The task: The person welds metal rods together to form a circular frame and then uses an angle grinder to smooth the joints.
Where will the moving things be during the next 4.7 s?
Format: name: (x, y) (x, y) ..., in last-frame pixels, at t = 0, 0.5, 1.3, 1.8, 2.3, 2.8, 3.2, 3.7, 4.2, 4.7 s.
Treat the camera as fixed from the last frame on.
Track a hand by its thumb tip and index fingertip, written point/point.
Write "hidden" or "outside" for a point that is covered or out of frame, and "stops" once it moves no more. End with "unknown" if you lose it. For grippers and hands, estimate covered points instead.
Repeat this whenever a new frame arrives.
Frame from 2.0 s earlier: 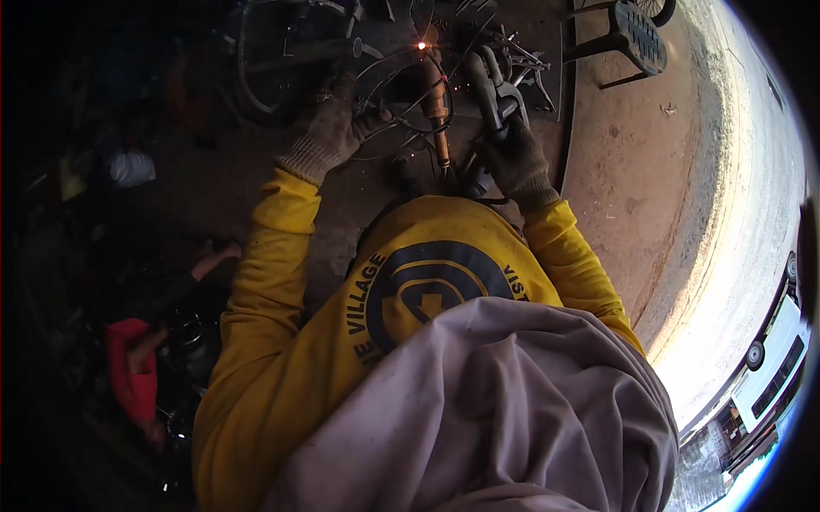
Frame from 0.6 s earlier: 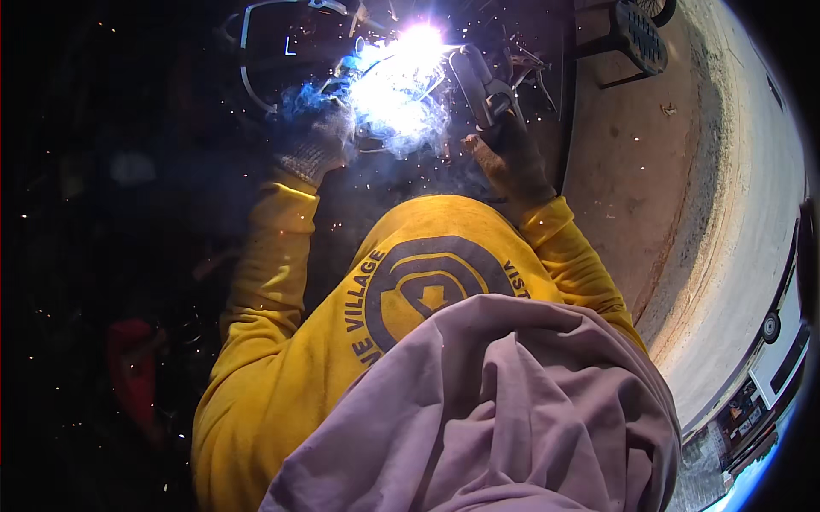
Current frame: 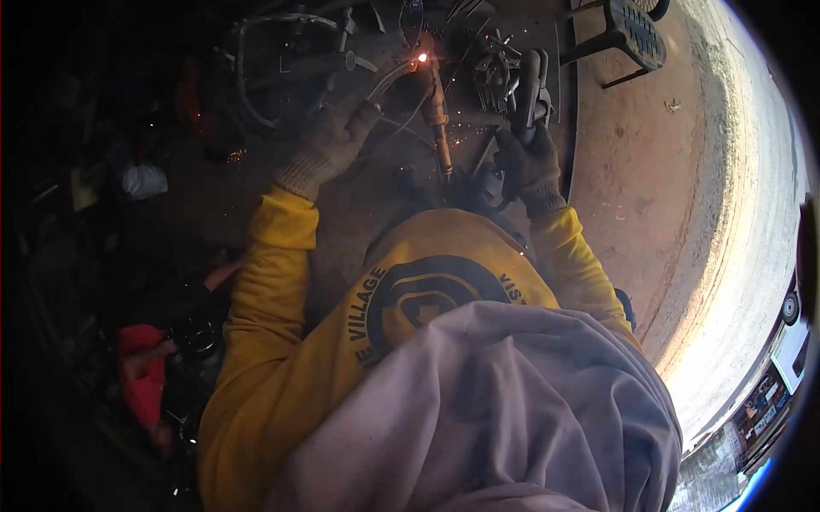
curved metal rod frame: (325, 70) (344, 60) (326, 22) (314, 17) (311, 36) (320, 38) (335, 46) (321, 44) (312, 63) (309, 66)
welding electrode holder: (529, 96) (538, 96) (548, 92) (574, 102) (576, 107) (575, 110) (552, 104) (503, 89) (482, 79) (476, 76)
left hand: (379, 105)/(366, 90) (273, 17)/(297, 22) (350, 72)/(356, 55) (366, 93)/(363, 76) (263, 8)/(232, 1) (268, 0)/(275, 13) (323, 11)/outside (296, 95)/(268, 39) (319, 136)/(266, 68) (322, 138)/(272, 78)
right hand: (499, 133)/(509, 124) (509, 123)/(516, 118) (517, 117)/(525, 112) (539, 131)/(544, 123) (540, 133)/(544, 125) (537, 135)/(544, 128) (519, 144)/(528, 132) (486, 142)/(497, 127) (461, 131)/(482, 121) (460, 129)/(474, 108)

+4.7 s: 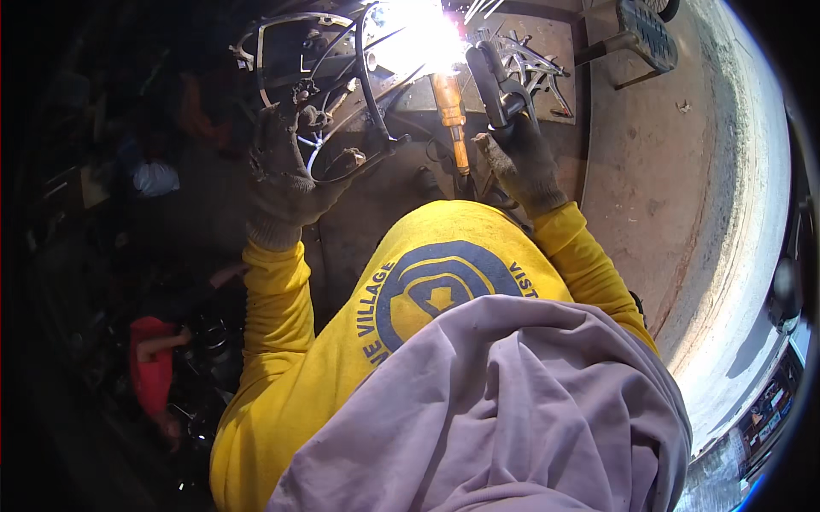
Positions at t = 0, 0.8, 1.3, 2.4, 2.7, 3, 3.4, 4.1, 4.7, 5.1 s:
curved metal rod frame: (340, 79) (339, 82) (339, 82) (343, 82) (341, 82) (331, 86) (338, 68) stops
welding electrode holder: (495, 87) (509, 87) (502, 87) (494, 88) (490, 87) (495, 88) (499, 88) (488, 87) (487, 87) (511, 85)
left hand: (352, 148)/(305, 90) (365, 160)/(300, 87) (370, 165)/(297, 91) (370, 161)/(309, 92) (369, 154)/(311, 85) (367, 151)/(315, 79) (367, 125)/(313, 42) (362, 117)/(313, 36) (359, 113)/(307, 40) (358, 110)/(321, 34)

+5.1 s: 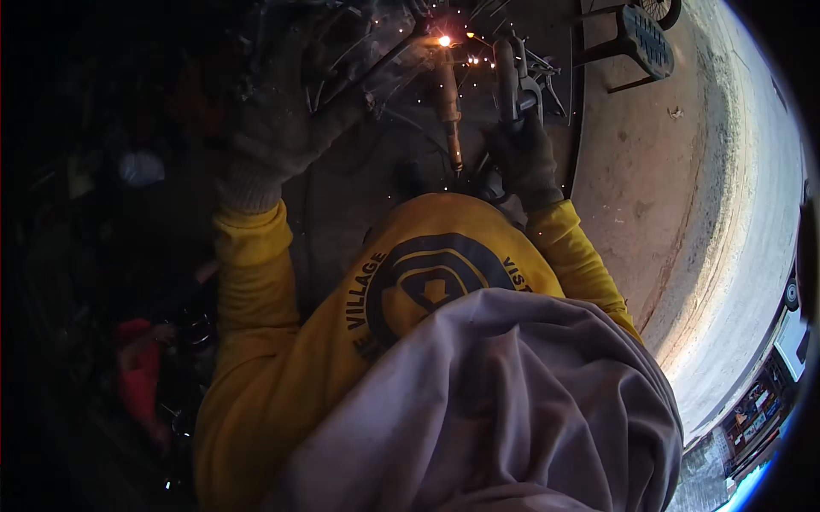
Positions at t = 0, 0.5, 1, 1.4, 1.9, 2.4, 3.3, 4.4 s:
curved metal rod frame: (346, 54) (338, 51) (332, 49) (322, 52) (319, 59) (337, 55) (353, 4) (319, 13)
welding electrode holder: (512, 83) (540, 96) (555, 90) outside hidden hidden hidden hidden
left hand: (366, 97)/(336, 18) (340, 96)/(305, 28) (319, 107)/(280, 40) (329, 110)/(275, 48) (329, 111)/(282, 48) (317, 102)/(281, 57) (254, 76)/(261, 13) (344, 60)/outside
right hand: (485, 128)/(503, 110) (508, 136)/(524, 130) (526, 128)/(536, 123) (575, 16)/(589, 16) unknown

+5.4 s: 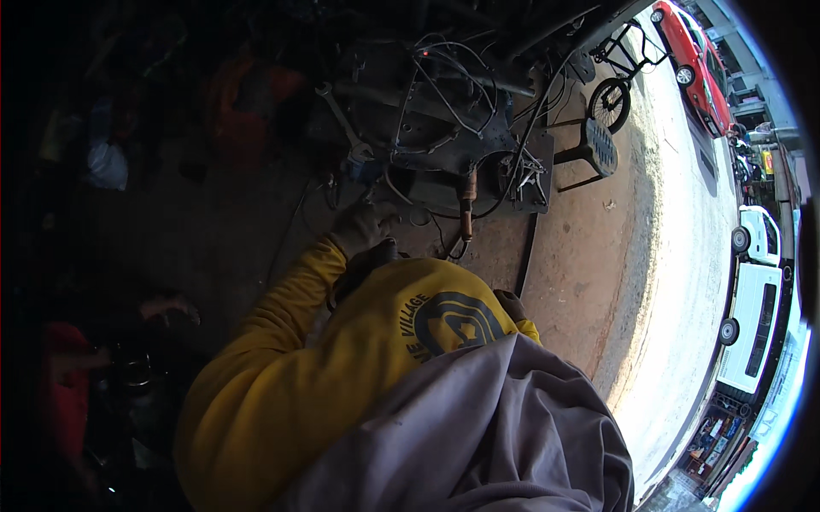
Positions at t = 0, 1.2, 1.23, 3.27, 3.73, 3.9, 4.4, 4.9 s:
orange angle grinder: (468, 189) hidden hidden (455, 186) (453, 189) (466, 215) (558, 187) (541, 175)
left hand: (388, 224)/(384, 215) (324, 164)/(324, 144) (330, 154)/(329, 131) (266, 263)/(266, 261) (316, 240)/(314, 235) (377, 221)/(376, 217) (556, 244)/(553, 200) (526, 234)/(542, 206)
right hand: (488, 284)/(484, 288) (349, 175)/(360, 166) (341, 167)/(351, 157) (439, 216)/(454, 218) (439, 239)/(443, 241) (442, 273)/(447, 273) (488, 255)/(508, 258) (468, 278)/(471, 245)

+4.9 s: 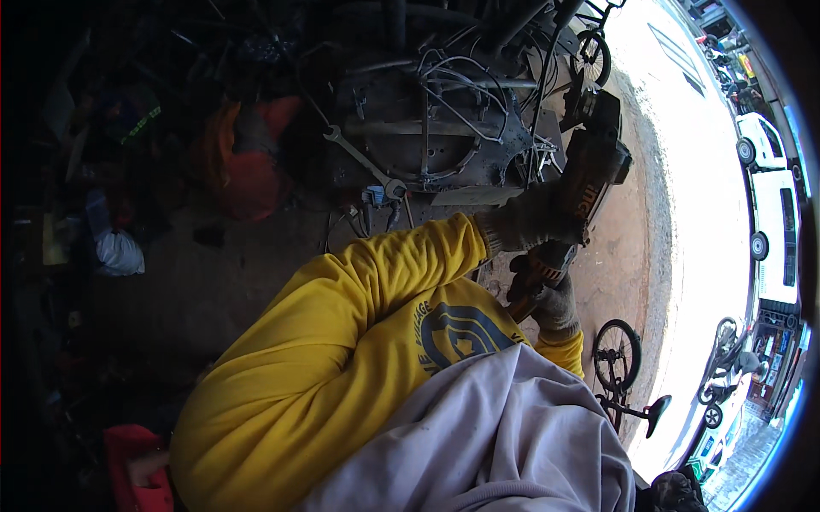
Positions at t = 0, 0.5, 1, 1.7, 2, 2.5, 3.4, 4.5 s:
curved metal rod frame: (451, 113) (451, 113) (451, 113) (451, 113) (462, 110) (444, 95) (505, 77) hidden
orange angle grinder: (583, 179) (588, 171) (610, 195) (611, 178) (617, 195) (599, 224) (584, 228) (571, 209)
left hand: (581, 240)/(588, 207) (587, 231)/(590, 204) (594, 233)/(596, 201) (586, 225)/(585, 185) (511, 112)/(498, 58) (449, 84)/(447, 32) (509, 88)/(534, 47) unknown
right hand: (534, 290)/(526, 253) (535, 272)/(529, 254) (599, 199)/(588, 186) (601, 183)/(598, 165) (610, 200)/(612, 181) (590, 225)/(594, 210) (571, 233)/(581, 220) (559, 216)/(564, 202)

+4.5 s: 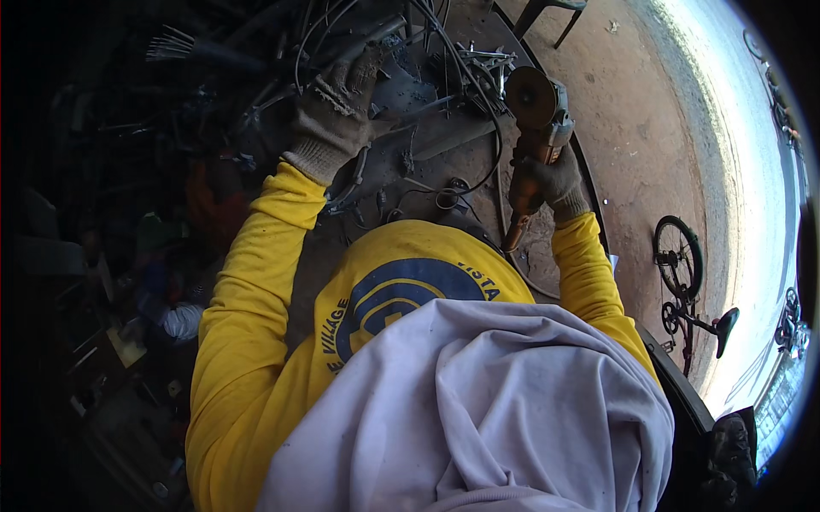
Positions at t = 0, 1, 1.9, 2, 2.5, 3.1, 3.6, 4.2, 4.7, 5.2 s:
curved metal rod frame: hidden (376, 46) (372, 55) (370, 57) (374, 57) (372, 58) (372, 56) (368, 62) (376, 61) (365, 59)
orange angle grinder: (538, 143) (530, 129) (522, 116) (523, 116) (524, 113) (521, 109) (520, 108) (515, 107) (549, 120) (520, 105)
right hand: (523, 160)/(529, 134) (514, 155)/(525, 123) (513, 142)/(514, 103) (513, 141)/(516, 102) (514, 139)/(515, 97) (512, 136)/(513, 93) (510, 136)/(513, 95) (505, 134)/(509, 95) (535, 138)/(541, 104) (514, 129)/(514, 92)

